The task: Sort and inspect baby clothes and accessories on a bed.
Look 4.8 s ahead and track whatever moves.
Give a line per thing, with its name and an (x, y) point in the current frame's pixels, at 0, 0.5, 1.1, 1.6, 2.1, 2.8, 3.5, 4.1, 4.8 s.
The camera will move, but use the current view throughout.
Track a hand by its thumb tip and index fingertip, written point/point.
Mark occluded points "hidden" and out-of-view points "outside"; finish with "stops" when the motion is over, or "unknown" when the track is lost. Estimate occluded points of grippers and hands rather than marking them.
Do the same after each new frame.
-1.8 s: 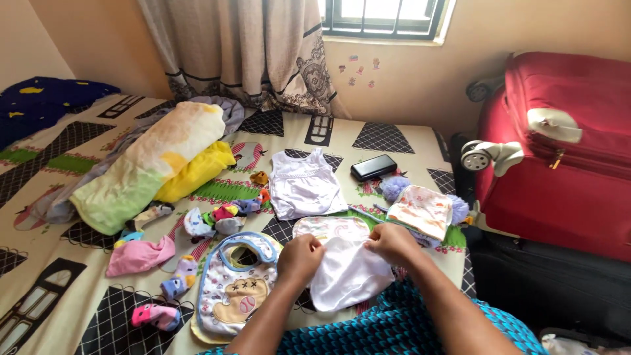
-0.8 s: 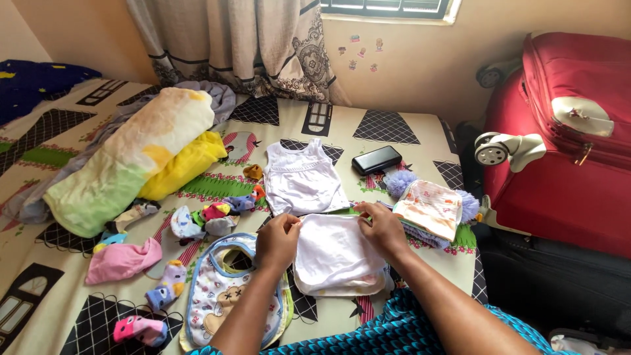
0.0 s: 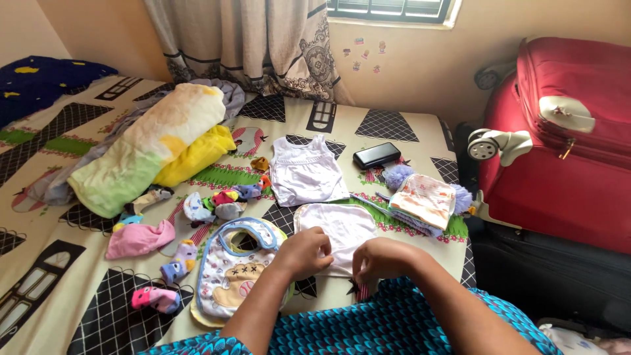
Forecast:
white washcloth: (338, 235) (341, 240) (343, 245) (336, 233) (334, 242) (337, 253) stops
pink washcloth: (140, 239) (140, 239) (140, 239) (140, 239) (140, 239) (140, 239) (144, 242) (155, 226) (273, 252)
left hand: (332, 259)/(326, 255) (331, 259)/(330, 256) (338, 290)/(325, 278) (337, 258)/(330, 230) (347, 261)/(309, 229) (271, 230)/(257, 232) (136, 248)/(135, 246) (168, 236)/(156, 229) (256, 233)/(258, 214)
right hand: (360, 281)/(358, 281) (365, 261)/(353, 244) (375, 293)/(379, 288) (339, 245)/(340, 224) (342, 236)/(361, 208) (302, 236)/(302, 224) (173, 253)/(159, 253) (162, 220)/(167, 211) (235, 210)/(237, 209)

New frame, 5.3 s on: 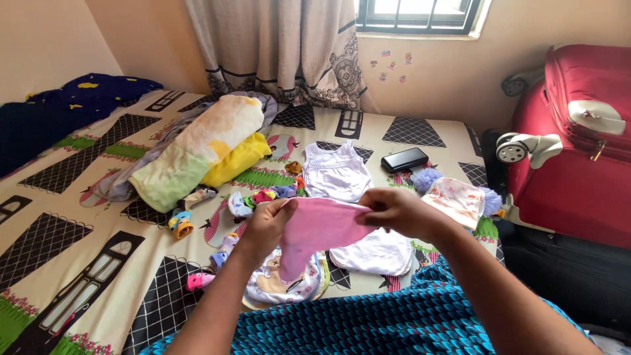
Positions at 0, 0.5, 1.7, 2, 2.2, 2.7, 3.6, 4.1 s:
pink washcloth: (317, 227) (362, 209) (370, 241) (368, 242) (369, 245) (370, 243) (368, 259) (360, 248)
left hand: (294, 204)/(300, 216) (335, 190)/(338, 194) (359, 246)/(353, 243) (342, 228)/(332, 231) (345, 228)/(335, 223) (343, 218)/(338, 214) (339, 217)/(339, 221) (328, 212)/(325, 215)
right hand: (357, 220)/(362, 218) (397, 189)/(397, 190) (390, 253)/(385, 242) (383, 227)/(383, 221) (370, 229)/(366, 221) (396, 217)/(391, 211) (401, 226)/(400, 230) (386, 212)/(387, 216)

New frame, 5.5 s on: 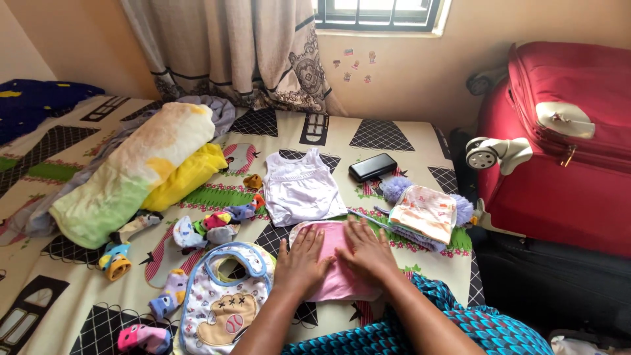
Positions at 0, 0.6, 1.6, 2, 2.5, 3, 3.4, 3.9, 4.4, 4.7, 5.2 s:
pink washcloth: (333, 260) (335, 259) (328, 262) (322, 256) (313, 232) (308, 230) (317, 239) stops
lavender sock with orange cuff: (243, 211) (243, 211) (243, 211) (243, 211) (243, 211) (256, 195) (284, 222) (345, 277) (348, 291) (348, 295) (339, 294)
left hand: (331, 253)/(320, 228) (326, 263)/(308, 234) (322, 246)/(314, 224) (316, 238)/(307, 219) (297, 220)/(292, 202) (265, 220)/(268, 212) (289, 223)/(286, 209) (346, 280)/(342, 265) (337, 274)/(348, 274) (341, 276)/(352, 274) (327, 285)/(334, 288)
right hand: (338, 248)/(347, 220) (341, 239)/(357, 213) (323, 249)/(323, 223) (316, 244)/(317, 218) (299, 223)/(300, 199) (304, 217)/(307, 200) (311, 227)/(307, 224) (349, 260)/(350, 255) (361, 261)/(355, 262) (353, 284)/(347, 276) (401, 228)/(400, 230)

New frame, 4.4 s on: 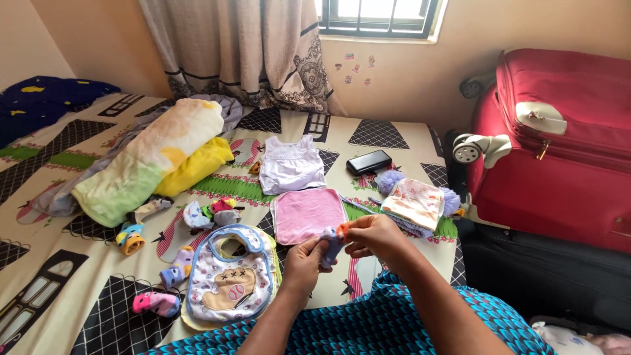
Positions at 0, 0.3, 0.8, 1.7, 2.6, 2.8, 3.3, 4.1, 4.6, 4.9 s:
lavender sock with orange cuff: (331, 247) (330, 250) (326, 255) (341, 248) (322, 272) (324, 272) hidden hidden (316, 283) (316, 283)
lavender sock with orange cuff: hidden hidden (369, 200) hidden hidden hidden (326, 267) (330, 270) (320, 275) (320, 275)
left hand: (325, 241)/(335, 242) (328, 241)/(338, 241) (317, 252)/(324, 256) (331, 241)/(337, 247) (319, 275)/(311, 282) (317, 275)/(308, 281) (328, 280)/(319, 272) (335, 296)/(322, 271) (228, 235)/(230, 234) (202, 219)/(192, 217)
right hand: (346, 229)/(342, 232) (338, 248)/(334, 243) (381, 201)/(380, 204) (360, 216)/(360, 230) (324, 249)/(334, 248) (325, 250)/(336, 247) (325, 251)/(328, 250) (332, 250)/(332, 248) (289, 224)/(284, 221) (227, 214)/(229, 208)

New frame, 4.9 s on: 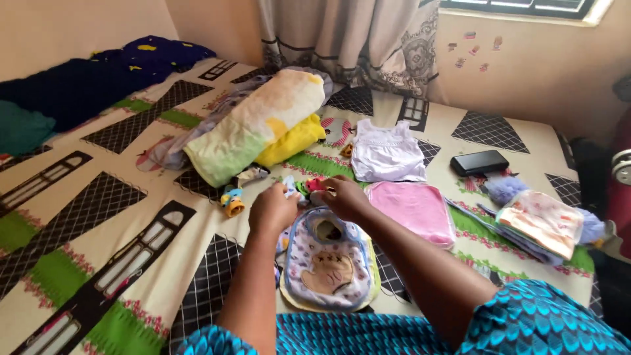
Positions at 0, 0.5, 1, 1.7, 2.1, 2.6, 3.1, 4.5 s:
pink sock with green cuff: (312, 186) (313, 172) (427, 242) (433, 248) (430, 246) (422, 251) (423, 248) (424, 219)
left hand: (299, 194)/(287, 190) (304, 177)/(292, 168) (414, 239)/(411, 233) (406, 234)/(409, 233) (410, 235)/(414, 235) (400, 230)/(405, 229) (405, 234)/(410, 229) (410, 211)/(412, 210)
right hand: (321, 193)/(321, 187) (330, 173)/(328, 173) (432, 242)/(422, 249) (441, 236)/(426, 236) (426, 243)/(420, 244) (422, 238)/(413, 247) (417, 241)/(414, 242) (506, 201)/(492, 197)

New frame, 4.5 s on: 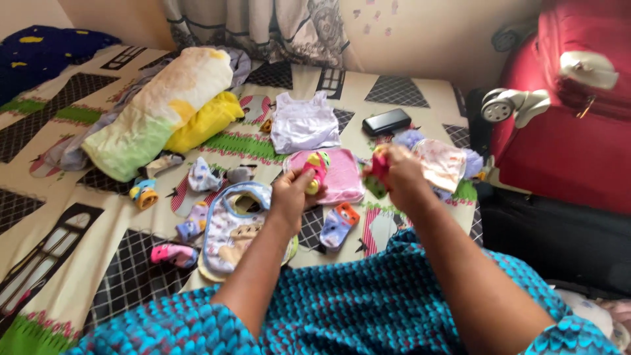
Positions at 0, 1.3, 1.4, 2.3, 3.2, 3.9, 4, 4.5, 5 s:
pink sock with green cuff: (314, 173) (343, 210) (346, 211) (337, 230) (339, 235) stops
pink sock with green cuff: (379, 172) (376, 218) (372, 214) hidden (332, 194) (332, 188) (332, 192) (333, 221) (340, 224)
left hand: (311, 170)/(315, 170) (335, 194)/(348, 201) (337, 198)/(349, 205) (338, 229)/(323, 224) (329, 193)/(332, 186) (319, 180)/(316, 168) (325, 186)/(317, 168) (327, 212)/(323, 199) (342, 236)/(337, 216)
right hand: (389, 150)/(379, 149) (343, 187)/(340, 195) (341, 187)/(343, 197) (338, 211)/(351, 209) (343, 185)/(341, 182) (332, 204)/(336, 206) (332, 202)/(333, 204) (337, 203)/(337, 205) (339, 209)/(348, 210)

